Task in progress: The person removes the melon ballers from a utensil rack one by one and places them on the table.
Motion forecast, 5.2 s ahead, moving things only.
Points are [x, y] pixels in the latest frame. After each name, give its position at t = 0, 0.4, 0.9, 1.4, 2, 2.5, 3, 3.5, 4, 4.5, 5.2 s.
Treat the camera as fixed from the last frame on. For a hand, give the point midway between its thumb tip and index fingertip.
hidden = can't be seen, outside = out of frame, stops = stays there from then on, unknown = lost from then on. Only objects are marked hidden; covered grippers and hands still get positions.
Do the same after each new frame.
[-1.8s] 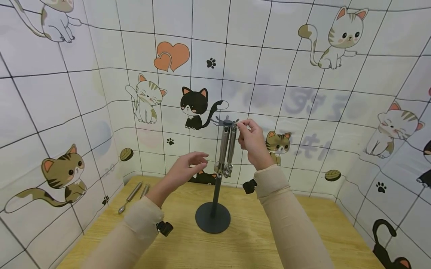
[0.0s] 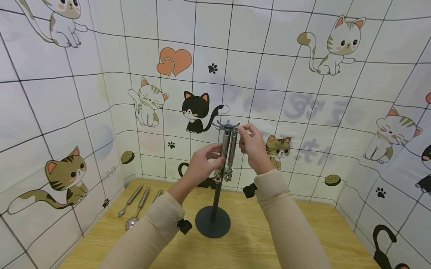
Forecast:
steel melon baller with fluted head: [223, 155] [223, 156] [221, 158] [213, 160] [199, 165] [187, 173] [178, 180] [175, 186] [173, 193] [172, 200] [170, 208]
left hand: [228, 151] [228, 152] [226, 153] [218, 154] [204, 160] [193, 167] [185, 174] [179, 177] [178, 183] [177, 188] [175, 199]

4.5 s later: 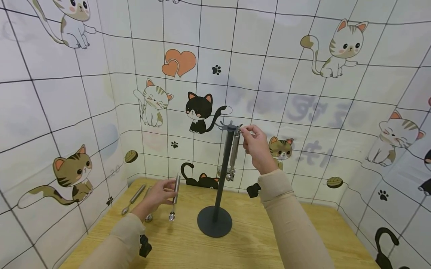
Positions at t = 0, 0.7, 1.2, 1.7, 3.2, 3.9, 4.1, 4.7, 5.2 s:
steel melon baller with fluted head: [175, 198] [173, 205] [172, 205] [171, 205] [170, 188] stops
left hand: [179, 188] [177, 199] [174, 201] [171, 205] [189, 181] [228, 159] [232, 155] [238, 151] [236, 150]

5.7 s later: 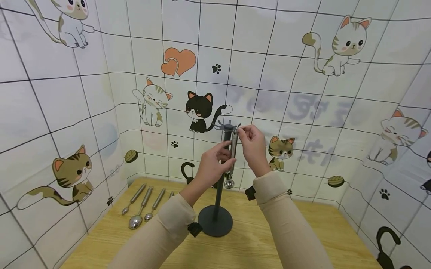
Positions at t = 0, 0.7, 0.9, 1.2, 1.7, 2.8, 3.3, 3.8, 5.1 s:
steel melon baller with round head: [232, 158] [232, 158] [232, 158] [231, 157] [226, 159] [206, 162] [202, 165] [199, 166] [188, 175]
left hand: [237, 151] [237, 152] [237, 151] [235, 151] [230, 152] [211, 154] [207, 157] [203, 158] [194, 169]

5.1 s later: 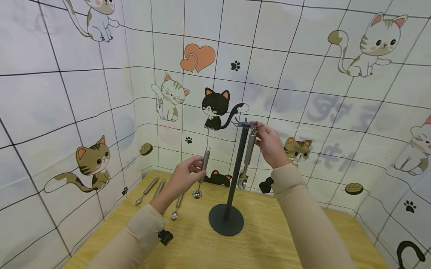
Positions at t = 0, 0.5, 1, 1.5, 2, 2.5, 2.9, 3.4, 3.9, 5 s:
steel melon baller with round head: [203, 172] [201, 176] [200, 178] [196, 183] [195, 189] [194, 197] [193, 199] [195, 200] [194, 202] [191, 204]
left hand: [209, 166] [208, 170] [205, 172] [202, 176] [200, 181] [200, 188] [199, 191] [199, 192] [199, 197] [195, 196]
right hand: [257, 123] [256, 124] [260, 126] [260, 126] [262, 127] stops

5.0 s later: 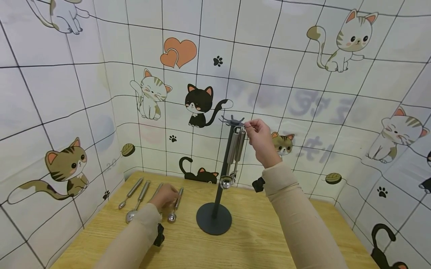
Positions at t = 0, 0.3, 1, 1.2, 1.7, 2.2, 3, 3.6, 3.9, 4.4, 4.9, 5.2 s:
large steel scoop: [232, 158] [232, 158] [232, 158] [232, 158] [233, 158] [235, 159] [236, 163] [227, 170] [219, 174] [209, 178] [196, 184] [188, 188]
left hand: [181, 196] [184, 185] [222, 159] [230, 155] [238, 150] [239, 150] [241, 152] [231, 157] [224, 161] [214, 166] [201, 173] [192, 176]

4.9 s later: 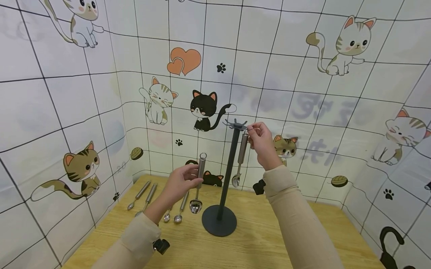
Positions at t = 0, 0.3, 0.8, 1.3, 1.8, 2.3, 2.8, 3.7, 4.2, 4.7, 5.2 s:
large steel scoop: [199, 182] [192, 186] [180, 191] [166, 196] [147, 205] [132, 217] [121, 224] [103, 233] stops
left hand: [205, 174] [197, 177] [185, 181] [171, 184] [153, 192] [139, 202] [131, 206] [116, 218] unknown

